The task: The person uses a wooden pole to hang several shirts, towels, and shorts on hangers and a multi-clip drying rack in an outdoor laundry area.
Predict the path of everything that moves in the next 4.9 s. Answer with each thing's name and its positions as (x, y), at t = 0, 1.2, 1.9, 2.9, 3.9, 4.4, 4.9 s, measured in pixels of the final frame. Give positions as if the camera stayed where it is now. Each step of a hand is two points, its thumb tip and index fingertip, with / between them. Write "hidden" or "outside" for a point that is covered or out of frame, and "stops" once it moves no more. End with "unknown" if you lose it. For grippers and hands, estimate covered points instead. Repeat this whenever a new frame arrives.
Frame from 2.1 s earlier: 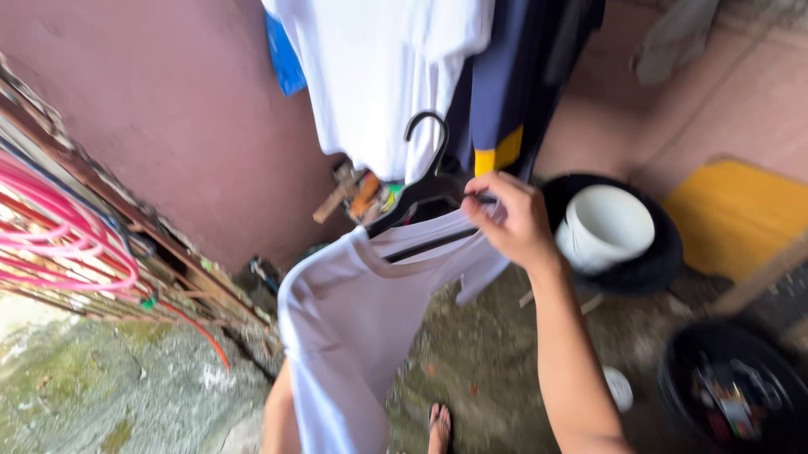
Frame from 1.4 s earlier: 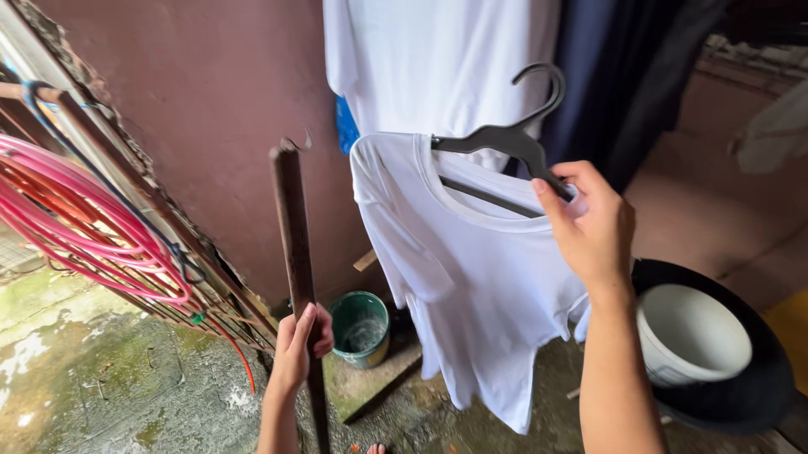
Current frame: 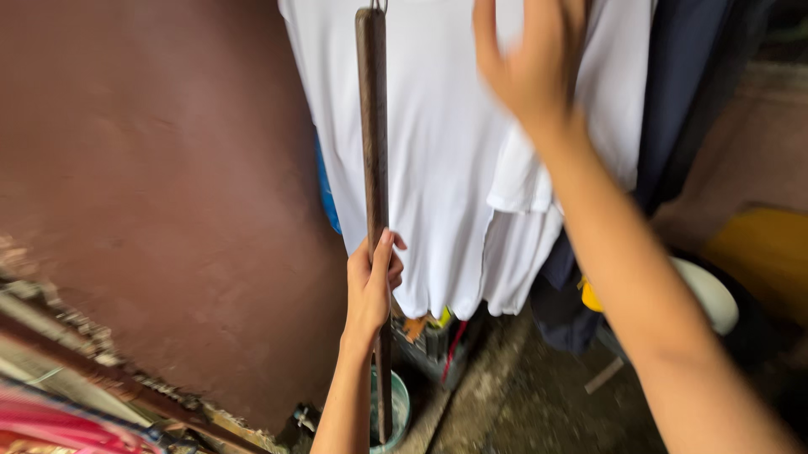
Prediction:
wooden pole with metal hook: (377, 227) outside outside hidden hidden hidden hidden
left hand: (386, 234)/(402, 252) outside outside unknown
right hand: (488, 3)/outside outside outside unknown

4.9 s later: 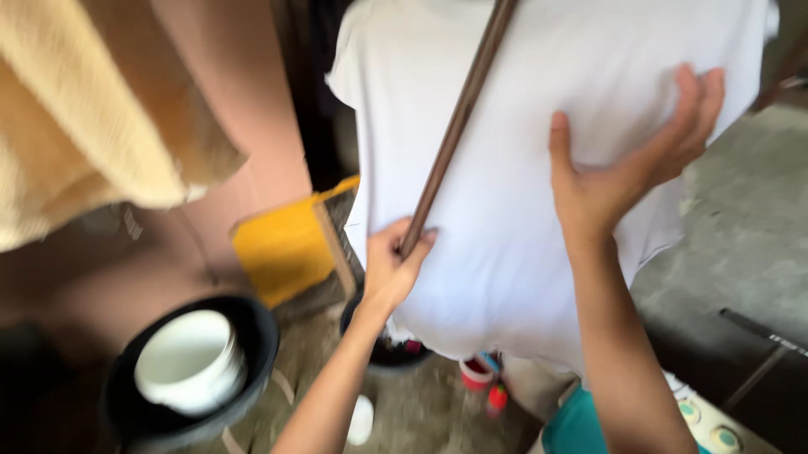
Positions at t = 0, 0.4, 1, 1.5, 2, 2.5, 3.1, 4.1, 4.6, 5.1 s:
wooden pole with metal hook: (436, 177) (334, 335) outside outside outside hidden hidden hidden hidden hidden
white sleeveless shirt on black hanger: (518, 177) (366, 300) outside outside outside outside hidden hidden hidden hidden
left hand: (433, 236)/(428, 243) (343, 394)/(338, 419) outside outside outside unknown
right hand: (557, 124)/(672, 92) (426, 270)/(450, 234) outside outside outside unknown

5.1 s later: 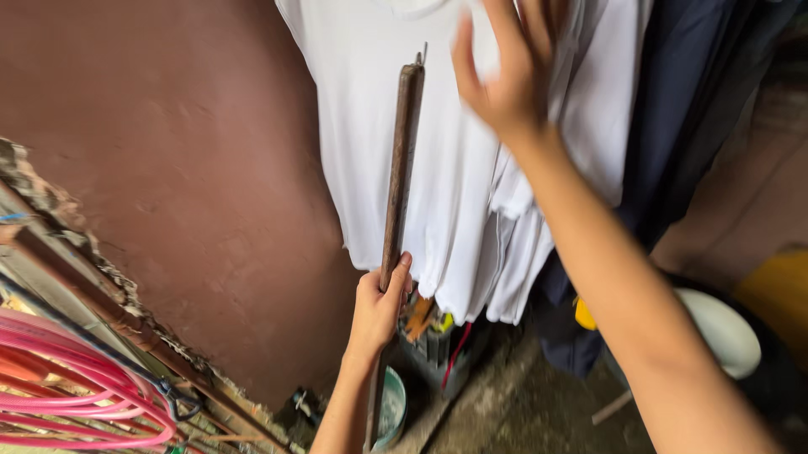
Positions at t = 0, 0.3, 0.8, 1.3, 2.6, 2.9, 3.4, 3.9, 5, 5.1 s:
wooden pole with metal hook: (393, 240) (486, 348) outside outside hidden hidden hidden hidden hidden hidden
left hand: (408, 259)/(406, 296) (489, 370)/(481, 379) outside outside unknown
right hand: (472, 27)/outside (497, 362)/(503, 329) outside unknown

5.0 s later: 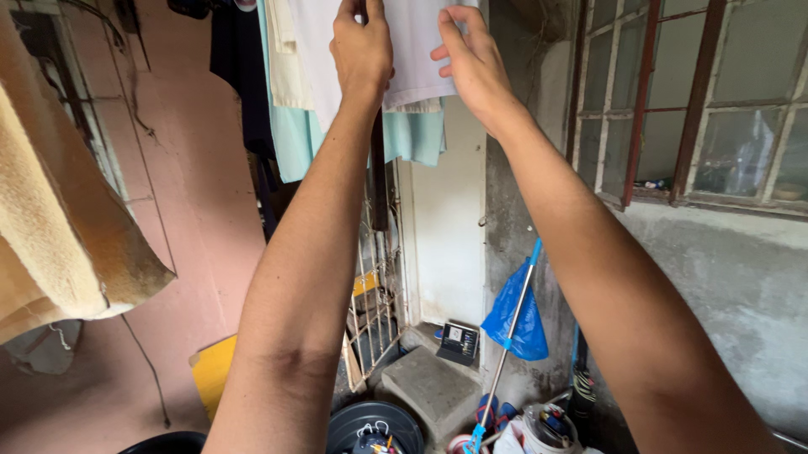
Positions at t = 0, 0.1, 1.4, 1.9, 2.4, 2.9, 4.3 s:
wooden pole with metal hook: (375, 113) (366, 121) outside outside outside hidden hidden
white T-shirt on dark gray hanger: (404, 50) (400, 61) (403, 401) outside outside hidden hidden
left hand: outside/(372, 9) outside/(364, 22) outside outside outside unknown
right hand: (445, 18)/(445, 14) (444, 26)/(444, 22) outside outside unknown

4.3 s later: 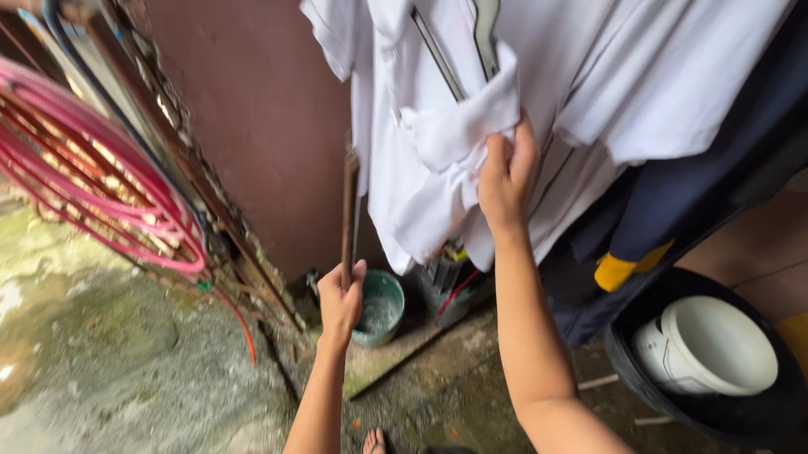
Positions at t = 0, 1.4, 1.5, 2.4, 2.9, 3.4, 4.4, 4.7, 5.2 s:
wooden pole with metal hook: (348, 246) (398, 57) (396, 80) (435, 377) outside outside (230, 418) outside outside
white T-shirt on dark gray hanger: (436, 113) (501, 11) (501, 250) stops
left hand: (360, 263)/(352, 287) outside/(428, 2) outside/(423, 39) (482, 408)/(465, 420) outside outside outside outside outside
right hand: (496, 134)/(492, 111) outside outside outside outside outside outside outside outside

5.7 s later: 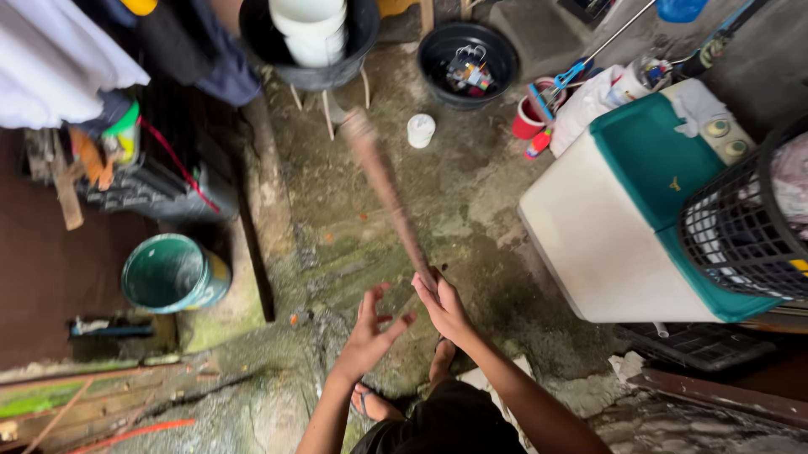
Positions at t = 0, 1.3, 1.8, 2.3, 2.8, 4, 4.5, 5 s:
wooden pole with metal hook: (404, 233) outside outside outside outside outside outside outside
left hand: (411, 314)/(385, 280) (509, 20)/(511, 26) outside outside unknown
right hand: (418, 284)/(415, 284) outside outside unknown

